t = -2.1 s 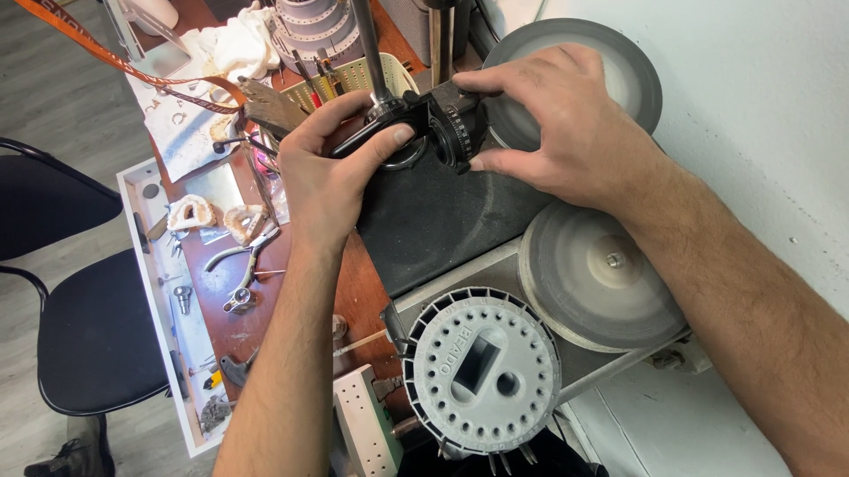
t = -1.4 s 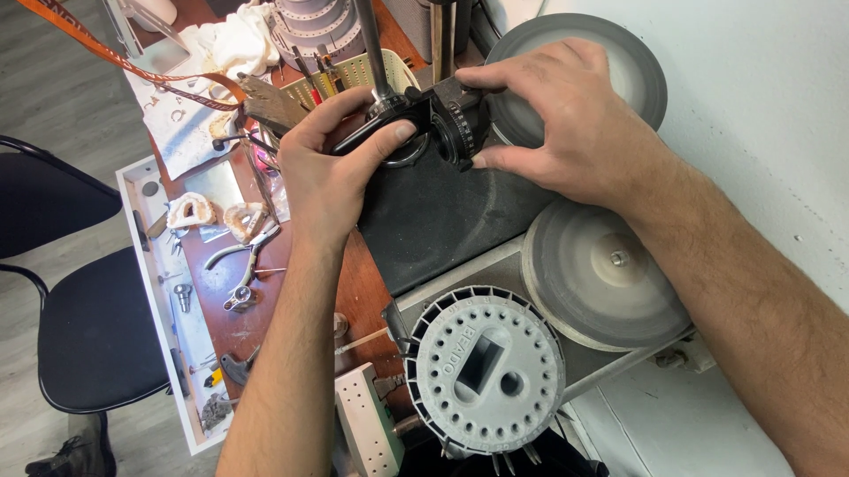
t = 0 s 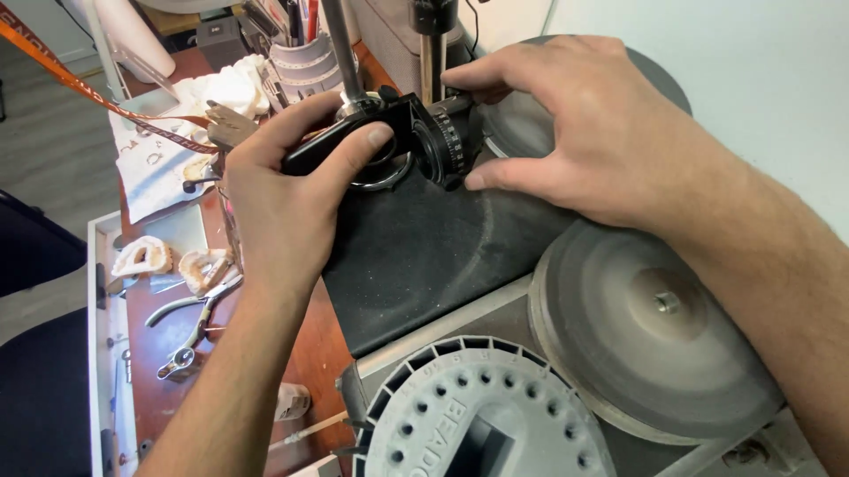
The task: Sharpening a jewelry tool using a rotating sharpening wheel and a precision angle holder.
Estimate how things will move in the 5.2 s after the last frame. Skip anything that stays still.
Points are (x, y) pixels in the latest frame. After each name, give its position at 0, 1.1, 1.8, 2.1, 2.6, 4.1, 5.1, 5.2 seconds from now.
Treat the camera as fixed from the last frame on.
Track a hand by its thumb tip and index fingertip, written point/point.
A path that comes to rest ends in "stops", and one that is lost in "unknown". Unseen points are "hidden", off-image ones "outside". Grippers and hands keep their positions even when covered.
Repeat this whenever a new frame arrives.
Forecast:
right hand: (470, 187)/(449, 81) (483, 195)/(448, 84) stops

